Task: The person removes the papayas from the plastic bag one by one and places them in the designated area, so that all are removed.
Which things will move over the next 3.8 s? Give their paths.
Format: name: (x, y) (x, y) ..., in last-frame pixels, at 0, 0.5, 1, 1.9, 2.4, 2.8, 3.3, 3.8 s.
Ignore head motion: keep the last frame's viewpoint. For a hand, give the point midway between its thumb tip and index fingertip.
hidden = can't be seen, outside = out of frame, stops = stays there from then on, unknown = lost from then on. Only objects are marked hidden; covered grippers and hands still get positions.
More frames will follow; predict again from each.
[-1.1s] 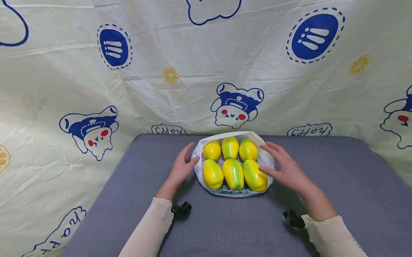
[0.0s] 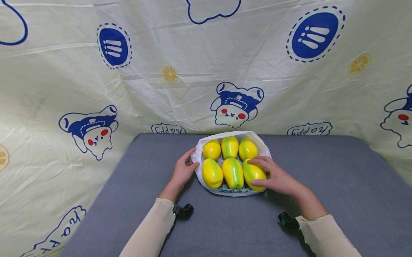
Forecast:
yellow-green papaya: (254, 175) (254, 174) (256, 171) (280, 151) (290, 155) (293, 157) stops
right hand: (255, 171) (255, 173) (256, 170) (282, 149) (292, 152) (295, 154) stops

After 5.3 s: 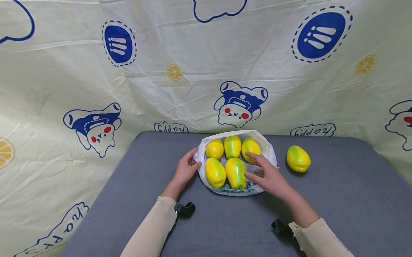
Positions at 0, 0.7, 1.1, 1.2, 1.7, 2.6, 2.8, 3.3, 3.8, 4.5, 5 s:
yellow-green papaya: (236, 173) (236, 173) (236, 173) (237, 173) (237, 174) (242, 167) (247, 163) (262, 151) (286, 141) (317, 142) (320, 151)
right hand: (251, 163) (243, 171) (241, 171) (241, 171) (243, 173) (251, 165) (256, 160) (272, 148) (297, 139) (326, 139) (329, 146)

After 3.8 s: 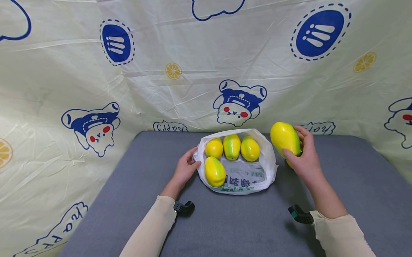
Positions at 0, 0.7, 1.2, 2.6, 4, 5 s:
yellow-green papaya: (285, 140) (316, 140) (319, 150) (319, 159) stops
right hand: (296, 137) (325, 137) (328, 145) (328, 153) (298, 140) (255, 142)

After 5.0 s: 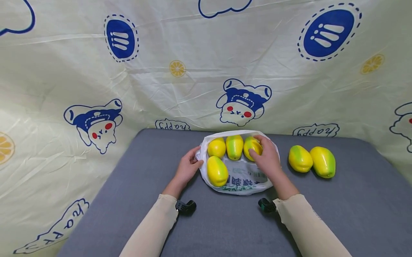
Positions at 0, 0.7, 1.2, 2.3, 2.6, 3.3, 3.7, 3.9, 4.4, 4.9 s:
yellow-green papaya: (252, 148) (251, 149) (252, 150) (276, 158) (290, 166) (308, 174) (317, 176) (319, 179) (324, 184) (321, 186)
right hand: (259, 142) (256, 146) (257, 148) (279, 161) (293, 167) (310, 174) (319, 177) (321, 180) (325, 182) (322, 183)

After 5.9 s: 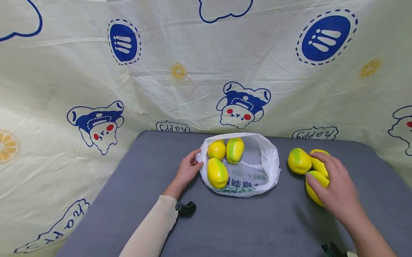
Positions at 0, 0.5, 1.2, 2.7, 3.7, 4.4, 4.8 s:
left hand: (210, 155) (210, 155) (210, 155) (206, 146) (222, 156) (224, 162) (225, 165)
right hand: (314, 162) (282, 143) (272, 151) (274, 158) (273, 160) stops

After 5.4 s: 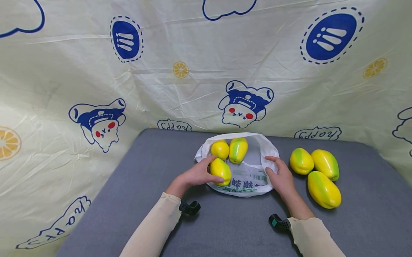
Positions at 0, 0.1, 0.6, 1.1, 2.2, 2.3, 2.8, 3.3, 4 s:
yellow-green papaya: (220, 172) (220, 172) (219, 171) (213, 159) (183, 151) stops
left hand: (228, 167) (228, 167) (227, 165) (219, 154) (191, 143) stops

